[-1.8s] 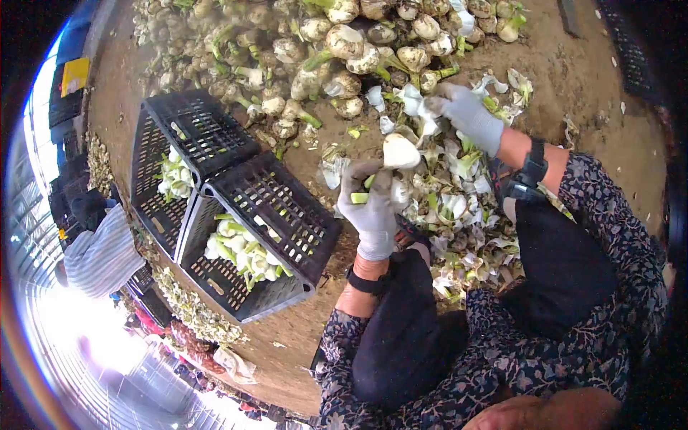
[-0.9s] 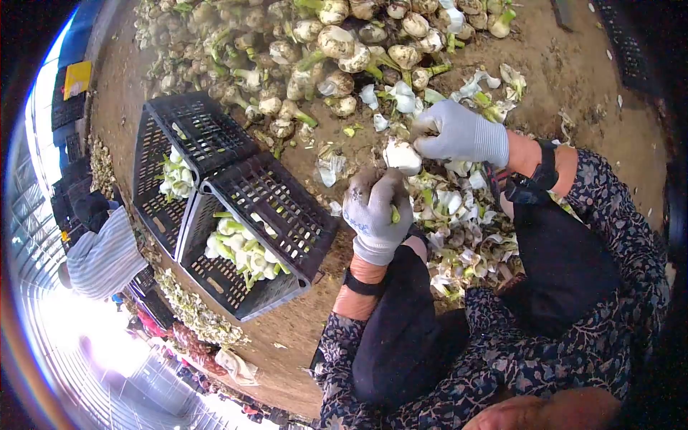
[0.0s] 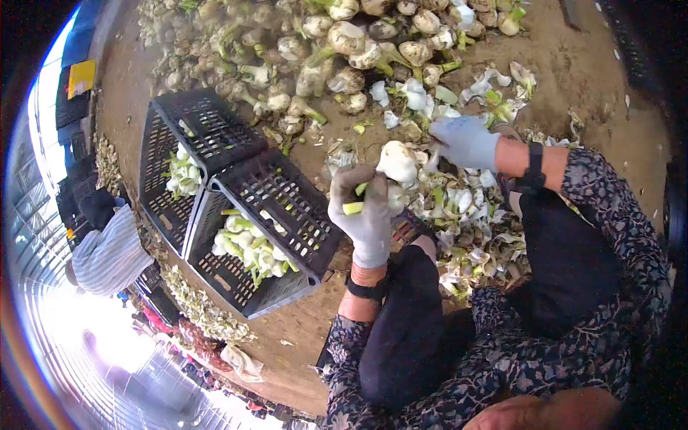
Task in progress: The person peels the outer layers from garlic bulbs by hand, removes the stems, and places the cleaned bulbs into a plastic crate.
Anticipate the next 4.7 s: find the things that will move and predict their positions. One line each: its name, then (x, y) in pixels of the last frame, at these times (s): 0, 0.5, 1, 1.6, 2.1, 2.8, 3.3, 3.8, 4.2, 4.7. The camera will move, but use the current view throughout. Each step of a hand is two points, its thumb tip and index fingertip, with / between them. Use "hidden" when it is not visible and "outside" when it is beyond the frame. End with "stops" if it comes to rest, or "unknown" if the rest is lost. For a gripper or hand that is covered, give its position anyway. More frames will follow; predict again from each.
white garlic bulb with short green stem: (397, 162) (396, 167) (410, 157) (405, 155) (410, 159) (319, 153) (338, 138) (246, 155) hidden hidden
peeled white garlic bulb: (394, 199) (392, 206) (415, 210) (416, 208) (417, 206) (358, 204) (375, 194) (278, 181) hidden hidden
small garlic bulb with green stem: (354, 102) (354, 102) (354, 102) (354, 102) (354, 102) (354, 102) (354, 102) (354, 102) (354, 102) (370, 96)
left hand: (375, 176)/(367, 173) (379, 186)/(369, 181) (400, 171)/(396, 151) (406, 178)/(383, 145) (403, 178)/(386, 151) (314, 175)/(336, 153) (340, 162)/(359, 142) (247, 166)/(259, 152) (286, 111)/(281, 107) (373, 93)/(353, 89)
right hand: (438, 146)/(437, 138) (415, 161)/(422, 145) (423, 136)/(415, 120) (434, 163)/(443, 149) (424, 141)/(436, 138) (406, 188)/(401, 159) (392, 188)/(391, 166) (444, 169)/(445, 158) (444, 154)/(452, 144) (449, 141)/(445, 129)

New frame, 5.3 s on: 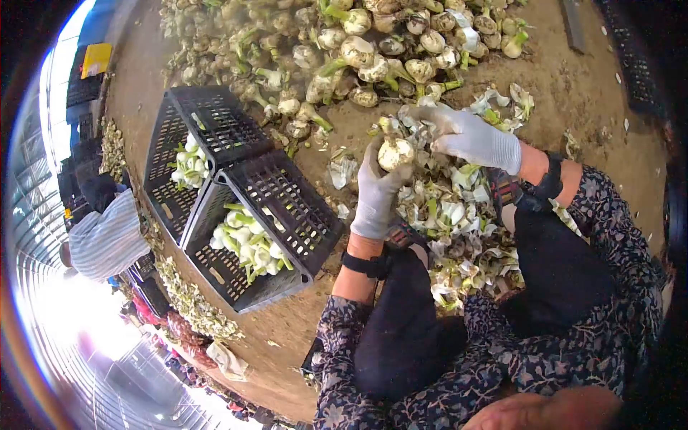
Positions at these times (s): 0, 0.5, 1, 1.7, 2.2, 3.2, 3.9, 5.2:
small garlic bulb with green stem: (396, 155) (403, 173) (394, 171) (399, 173) (376, 156) (401, 188) (396, 183) (393, 182)
left hand: (408, 164)/(390, 134) (416, 179)/(384, 144) (407, 173)/(357, 135) (415, 178)/(358, 137) (351, 162)/(387, 141) (379, 175)/(403, 165) (371, 171)/(395, 164) (363, 170)/(388, 158)
right hand: (435, 141)/(415, 122) (437, 133)/(423, 120) (423, 159)/(408, 149) (411, 161)/(396, 132) (403, 149)/(391, 138) (437, 117)/(428, 105) (426, 150)/(433, 142) (414, 155)/(424, 129)

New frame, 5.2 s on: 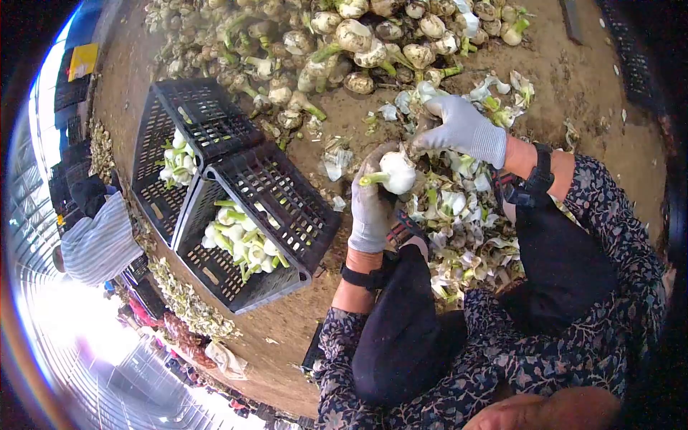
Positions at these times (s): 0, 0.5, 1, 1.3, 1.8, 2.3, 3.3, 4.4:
small garlic bulb with green stem: (396, 172) (393, 174) (389, 173) (387, 171) (390, 163) (406, 162) (385, 147) (398, 150)
left hand: (364, 160)/(390, 147) (362, 168)/(389, 151) (358, 168)/(381, 151) (355, 166)/(377, 150) (369, 160)/(377, 142) (394, 159)/(392, 142) (370, 146)/(368, 135) (390, 152)/(379, 132)
right hand: (417, 143)/(426, 116) (424, 132)/(420, 102) (423, 122)/(419, 112) (439, 148)/(427, 136) (416, 150)/(413, 134) (422, 158)/(429, 150) (400, 156)/(410, 136) (419, 151)/(422, 144)

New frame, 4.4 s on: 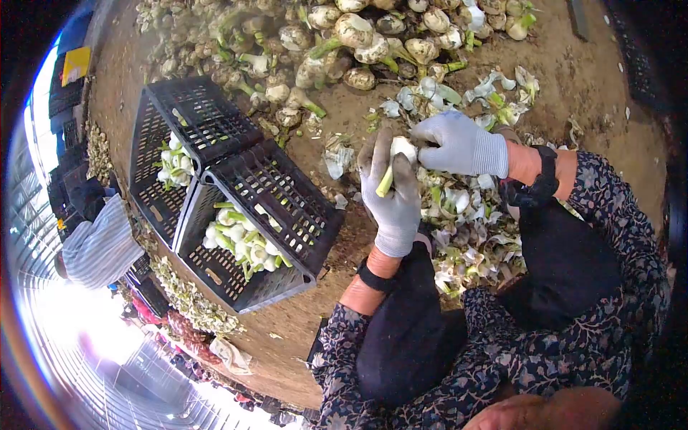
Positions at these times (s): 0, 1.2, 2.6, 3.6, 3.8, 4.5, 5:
small garlic bulb with green stem: (402, 153) (376, 171) hidden hidden (412, 217) (408, 191) (421, 229)
large garlic bulb with thick green stem: (421, 49) (421, 49) (413, 144) (425, 177) (407, 175) (382, 149) (425, 186)
left hand: (395, 155)/(382, 134) (355, 155)/(369, 132) (427, 153)/(404, 125) (440, 187)/(429, 160) (371, 180)/(400, 161) (370, 160)/(377, 135) (411, 199)/(423, 163)
right hand: (424, 153)/(427, 145) (443, 122)/(423, 96) (424, 136)/(416, 128) (433, 169)/(413, 146) (422, 153)/(414, 150) (417, 151)/(410, 142) (453, 115)/(432, 96)

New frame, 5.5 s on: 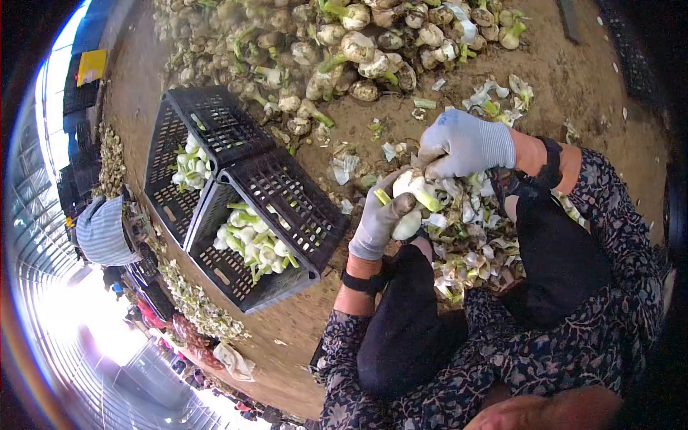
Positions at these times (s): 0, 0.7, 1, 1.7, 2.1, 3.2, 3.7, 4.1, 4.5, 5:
small garlic bulb with green stem: (406, 224) (395, 200) (384, 207) (319, 210) hidden hidden hidden hidden hidden hidden
large garlic bulb with thick green stem: (412, 187) (399, 163) (381, 174) (296, 173) (199, 232) hidden hidden hidden hidden hidden
garlic bulb with long leafy stem: (457, 161) (457, 161) (457, 161) (457, 161) (457, 161) (428, 158) (417, 164) (422, 175) (416, 172) (386, 150)
left hand: (409, 194)/(417, 173) (377, 167)/(386, 147) (348, 176)/(377, 155) (267, 198)/(288, 172) (194, 229)/(186, 225) (439, 173)/(417, 131) (433, 173)/(391, 129) (432, 186)/(405, 145) (426, 182)/(401, 148) (384, 154)/(374, 143)
right hand: (432, 174)/(428, 163) (431, 154)/(428, 145) (459, 129)/(461, 112) (437, 122)/(436, 121) (443, 118)/(441, 111) (454, 141)/(436, 122) (436, 156)/(432, 158) (444, 149)/(445, 140) (418, 158)/(416, 147) (411, 157)/(402, 143)

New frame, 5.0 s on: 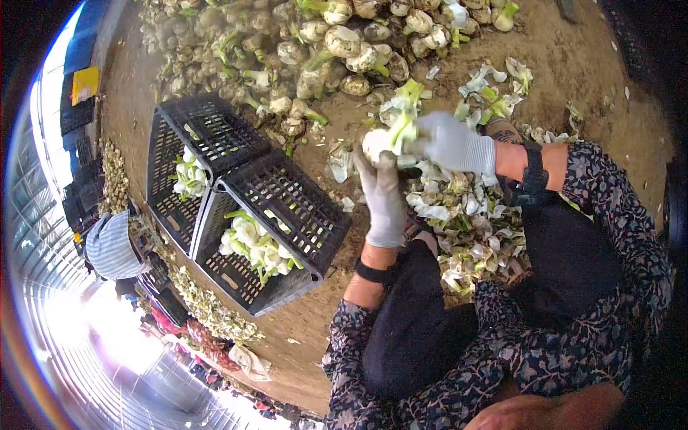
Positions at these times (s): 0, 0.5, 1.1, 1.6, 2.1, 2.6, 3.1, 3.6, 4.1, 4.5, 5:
garlic bulb with long leafy stem: (381, 146) (390, 159) (386, 168) (377, 177) (395, 171) (375, 153) (368, 136) (390, 157) (387, 163) (381, 149) (381, 153)
left hand: (378, 151)/(367, 140) (350, 157)/(378, 136) (358, 161)/(365, 139) (361, 170)/(334, 136) (373, 172)/(378, 149) (337, 147)/(339, 109) (381, 144)/(332, 120) (403, 168)/(353, 137) (367, 175)/(364, 154) (364, 152)/(358, 128) (356, 151)/(348, 119)
right hand: (406, 153)/(396, 138) (404, 133)/(405, 132) (422, 152)/(427, 153) (452, 157)/(438, 122) (412, 138)/(412, 129) (394, 157)/(378, 136) (394, 137)/(386, 118) (408, 158)/(415, 145) (431, 111)/(434, 103) (404, 158)/(400, 135) (415, 130)/(409, 106)

